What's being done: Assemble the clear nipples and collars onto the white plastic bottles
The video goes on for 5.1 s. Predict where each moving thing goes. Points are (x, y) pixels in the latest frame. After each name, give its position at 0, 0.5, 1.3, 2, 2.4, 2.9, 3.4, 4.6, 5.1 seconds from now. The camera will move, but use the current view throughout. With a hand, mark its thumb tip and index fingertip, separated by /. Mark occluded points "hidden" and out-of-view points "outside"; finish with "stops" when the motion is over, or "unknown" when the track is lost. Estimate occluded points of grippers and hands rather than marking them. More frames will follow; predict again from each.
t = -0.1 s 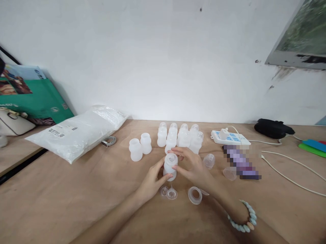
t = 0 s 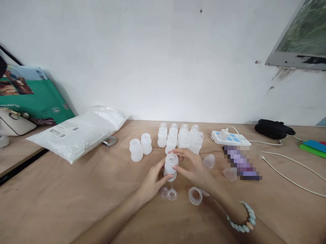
white plastic bottle: (171, 171) (175, 169) (176, 170) (175, 170) (178, 174) (179, 176) (178, 176) (175, 170) (175, 171)
clear collar with nipple: (172, 160) (177, 159) (177, 160) (176, 160) (180, 164) (181, 166) (180, 165) (176, 161) (177, 161)
clear dome cap: (230, 174) (230, 174) (230, 174) (230, 174) (230, 174) (230, 174) (230, 174) (229, 173) (192, 152)
left hand: (174, 174)/(173, 158) (180, 174)/(180, 156) (179, 175)/(179, 158) (178, 175)/(178, 158) (181, 180)/(182, 160) (181, 182)/(184, 163) (180, 183)/(184, 167) (178, 176)/(178, 159) (179, 176)/(179, 160)
right hand: (173, 166)/(170, 153) (178, 165)/(178, 152) (181, 163)/(185, 142) (198, 146)/(195, 149) (176, 172)/(181, 155) (176, 173)/(181, 158) (177, 173)/(184, 158) (233, 172)/(229, 166) (193, 153)/(192, 141)

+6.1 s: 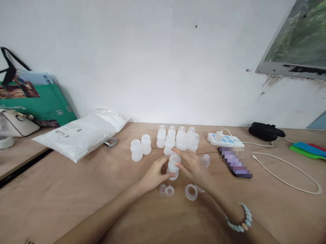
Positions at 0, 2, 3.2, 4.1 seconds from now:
white plastic bottle: (173, 170) (162, 148) stops
clear dome cap: (175, 159) (162, 138) stops
left hand: (177, 174)/(177, 162) (144, 150)/(134, 137) (160, 164)/(158, 159) (164, 166)/(166, 156)
right hand: (176, 162)/(170, 149) (189, 152)/(187, 155) (187, 155)/(183, 158) (186, 154)/(183, 158)

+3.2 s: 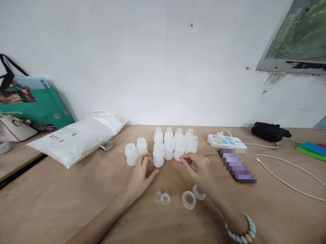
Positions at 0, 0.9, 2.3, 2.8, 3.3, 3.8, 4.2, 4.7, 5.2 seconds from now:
clear silicone nipple: (166, 198) (166, 198) (166, 190) (162, 185) (161, 187) (164, 188) (164, 188) (163, 183) (165, 182)
clear screw collar: (189, 199) (189, 199) (180, 184) (167, 182) (163, 187) (160, 191) (162, 188) (158, 182) (157, 181)
left hand: (156, 169)/(154, 164) (161, 171)/(163, 160) (167, 188)/(167, 190) (160, 184)/(158, 186) (159, 185)/(158, 188) (158, 185)/(162, 185) (160, 183)/(163, 183) (167, 189)/(163, 178) (166, 189)/(162, 178)
right hand: (183, 159)/(180, 163) (183, 159)/(179, 163) (183, 190)/(180, 184) (168, 194)/(167, 175) (165, 198)/(163, 180) (160, 193)/(164, 184) (163, 178)/(169, 190) (163, 175)/(170, 188) (166, 172)/(173, 187)

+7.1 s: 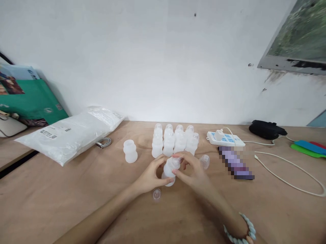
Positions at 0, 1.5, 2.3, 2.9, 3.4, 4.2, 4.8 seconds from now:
white plastic bottle: (169, 174) (171, 176) (170, 177) (165, 183) (165, 181) (170, 180) (170, 186)
clear silicone nipple: (176, 162) (174, 164) (174, 163) (180, 157) (181, 158) (184, 165) (184, 164)
clear screw collar: (173, 165) (173, 167) (173, 167) (176, 162) (178, 162) (180, 169) (180, 170)
left hand: (174, 180)/(176, 164) (176, 184)/(179, 164) (175, 184)/(179, 167) (168, 171)/(177, 176) (172, 173)/(176, 178) (183, 185)/(180, 176) (183, 184)/(177, 185)
right hand: (174, 170)/(173, 159) (173, 172)/(173, 160) (173, 171)/(173, 156) (178, 166)/(178, 154) (178, 166)/(178, 150) (175, 164)/(186, 171) (177, 164)/(181, 169)

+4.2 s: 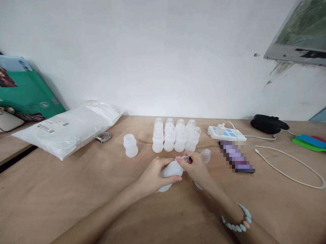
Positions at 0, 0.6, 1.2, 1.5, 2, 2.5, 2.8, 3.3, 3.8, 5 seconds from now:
white plastic bottle: (171, 174) (171, 180) (167, 168) (166, 167) (168, 168) (174, 170) (174, 172) (174, 170) (164, 153) (165, 152)
clear silicone nipple: (185, 159) (185, 158) (173, 147) (174, 146) (176, 148) (180, 153) hidden hidden hidden hidden
clear screw collar: (181, 163) (181, 164) (172, 151) (172, 151) (174, 153) (178, 159) (176, 165) (176, 165) hidden hidden
clear dome cap: (206, 155) (206, 155) (206, 155) (205, 155) (208, 140) (181, 153) (176, 161) (176, 162) (166, 143) (166, 142)
left hand: (184, 179)/(181, 170) (185, 178)/(178, 179) (174, 161)/(172, 158) (174, 162)/(173, 158) (176, 165)/(175, 157) (182, 176)/(180, 158) (179, 177)/(179, 159) (176, 177)/(180, 163) (164, 159)/(158, 150) (144, 141)/(136, 132)
right hand: (176, 158)/(187, 165) (178, 158)/(182, 163) (204, 144)/(207, 144) (210, 147)/(208, 147) (212, 137)/(212, 134) (187, 154)/(178, 144) (173, 171)/(171, 152) (173, 170)/(173, 152) (177, 166)/(181, 144) (184, 164)/(184, 169)

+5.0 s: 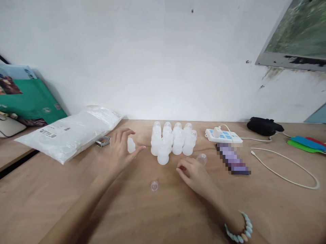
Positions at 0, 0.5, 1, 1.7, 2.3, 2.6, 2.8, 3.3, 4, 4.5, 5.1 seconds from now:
white plastic bottle: (130, 146) (130, 146) (130, 146) (130, 146) (130, 146) (130, 146) (130, 146) (147, 163) (170, 185) stops
clear silicone nipple: (154, 186) (154, 186) (169, 182) (166, 183) (169, 184) (169, 184) (169, 183) (180, 164) (173, 175) stops
clear screw collar: hidden (195, 182) (170, 182) (166, 184) (169, 186) (169, 186) (169, 185) (177, 166) (173, 177) stops
left hand: (143, 144)/(135, 135) (150, 193)/(150, 186) (167, 194)/(163, 183) (175, 199)/(168, 184) (174, 200)/(171, 183) (155, 171)/(157, 152) (137, 150)/(129, 128) (150, 170)/(150, 158) (175, 200)/(175, 187) stops
right hand: (182, 167)/(181, 171) (192, 189)/(193, 179) (168, 194)/(165, 180) (169, 182)/(172, 187) (169, 183)/(171, 184) (166, 197)/(168, 179) (168, 198)/(167, 182) (176, 170)/(176, 160) (172, 185)/(167, 168) (170, 191)/(169, 167) (176, 183)/(174, 160)

